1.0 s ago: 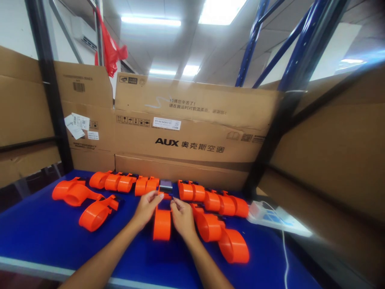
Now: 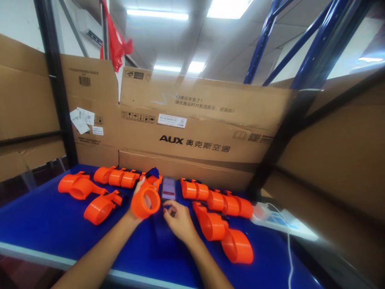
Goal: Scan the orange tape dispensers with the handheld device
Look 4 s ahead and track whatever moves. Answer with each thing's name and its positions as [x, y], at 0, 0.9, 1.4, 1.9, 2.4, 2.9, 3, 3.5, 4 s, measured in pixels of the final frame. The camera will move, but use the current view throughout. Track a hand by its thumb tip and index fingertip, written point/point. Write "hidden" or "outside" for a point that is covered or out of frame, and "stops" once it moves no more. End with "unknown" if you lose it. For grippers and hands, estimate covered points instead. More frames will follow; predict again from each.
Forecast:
orange tape dispenser: [164, 219] [164, 224] [161, 229] [162, 225] [164, 226] [160, 228] [160, 228] [161, 230] [160, 231]
right hand: [166, 209]/[163, 206] [175, 200]/[177, 189] [174, 205]/[174, 191] [173, 203]/[172, 189] [175, 206]/[173, 189] [175, 206]/[172, 191] [175, 206]/[172, 191] [172, 204]/[173, 193] [176, 203]/[172, 197]

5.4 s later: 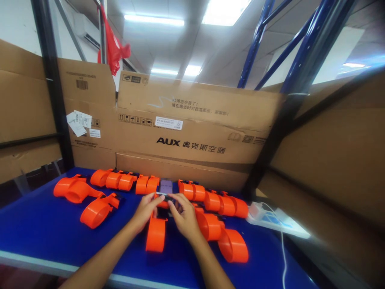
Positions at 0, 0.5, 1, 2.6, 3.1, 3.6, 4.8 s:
orange tape dispenser: [156, 230] [155, 227] [153, 224] hidden [143, 216] [153, 218] [154, 216]
right hand: [171, 201]/[168, 194] [174, 204]/[172, 198] [172, 201]/[169, 200] [177, 207]/[174, 208] [178, 212]/[174, 210] [175, 208]/[171, 204] [156, 224]/[157, 204]

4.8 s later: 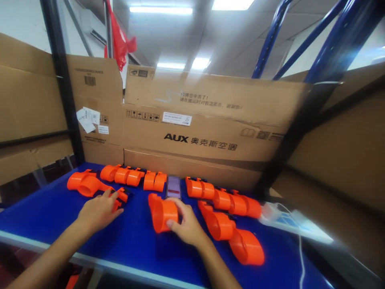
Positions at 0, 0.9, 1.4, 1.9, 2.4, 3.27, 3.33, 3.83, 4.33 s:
orange tape dispenser: [163, 214] [119, 213] stops
orange tape dispenser: [109, 204] [161, 181] [178, 191] [172, 210] [172, 211] [170, 215] [171, 215] [168, 213] [159, 207]
left hand: [120, 205]/[120, 191] [162, 185]/[161, 176] [174, 182]/[178, 180] [172, 186]/[174, 184] [171, 187]/[173, 185] [174, 188]/[174, 187] [174, 188]/[174, 188] [169, 184]/[169, 187] [161, 178]/[166, 185]
right hand: [165, 221]/[165, 202] [162, 204]/[157, 210] [188, 180]/[189, 174] [179, 191]/[177, 187] [179, 194]/[176, 195] [180, 195]/[175, 200] [180, 195]/[176, 201] [177, 195]/[175, 198] [184, 203]/[180, 201]

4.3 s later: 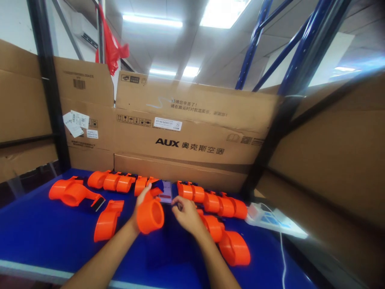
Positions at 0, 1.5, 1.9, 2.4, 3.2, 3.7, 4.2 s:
orange tape dispenser: [150, 213] hidden [160, 227] [163, 230] [161, 226] [161, 229] [160, 231]
right hand: [175, 207]/[171, 205] [158, 230]/[155, 221] [171, 201]/[172, 190] [172, 205]/[170, 195] [172, 207]/[170, 189] [171, 209]/[169, 191] [170, 206]/[169, 197]

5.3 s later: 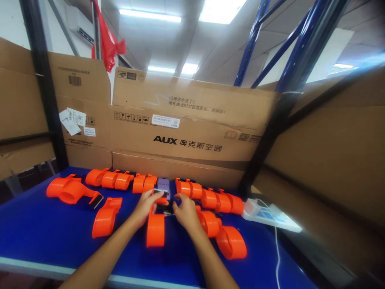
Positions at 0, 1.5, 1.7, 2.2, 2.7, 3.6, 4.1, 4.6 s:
orange tape dispenser: [156, 225] [151, 220] [153, 223] [157, 229] [155, 224] [145, 213] [143, 208] [146, 212]
small metal cutter blade: hidden hidden [163, 190] [166, 193] [168, 191] [174, 192] [168, 213] hidden
left hand: [163, 191]/[164, 195] [157, 185]/[156, 194] [159, 187]/[158, 194] [168, 197]/[167, 198] [166, 194]/[165, 191] [152, 184]/[152, 184] [147, 180]/[146, 183] [152, 183]/[150, 186]
right hand: [175, 200]/[172, 197] [167, 203]/[163, 202] [171, 197]/[167, 194] [169, 195]/[168, 195] [172, 192]/[171, 192] [177, 192]/[177, 194] [170, 207]/[168, 210] [174, 210]/[170, 210]

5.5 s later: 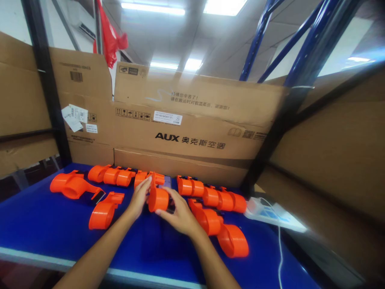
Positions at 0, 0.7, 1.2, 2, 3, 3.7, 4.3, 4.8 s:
orange tape dispenser: [158, 197] [170, 187] [178, 180] [178, 177] hidden hidden hidden hidden
orange tape dispenser: [185, 186] [185, 186] [187, 185] [197, 174] [186, 173] [163, 188] [165, 203] [165, 207]
left hand: [152, 178]/[154, 177] [168, 189]/[168, 193] [176, 180]/[172, 191] [174, 178]/[174, 187] [168, 177]/[171, 173] [160, 176]/[162, 177] [164, 182]/[165, 183] [166, 183]/[165, 189]
right hand: [160, 210]/[162, 187] [184, 190]/[182, 180] [186, 191]/[186, 181] [196, 181]/[198, 165] [187, 185]/[187, 164] [170, 189]/[166, 178] [174, 186]/[174, 191] [175, 190]/[173, 193]

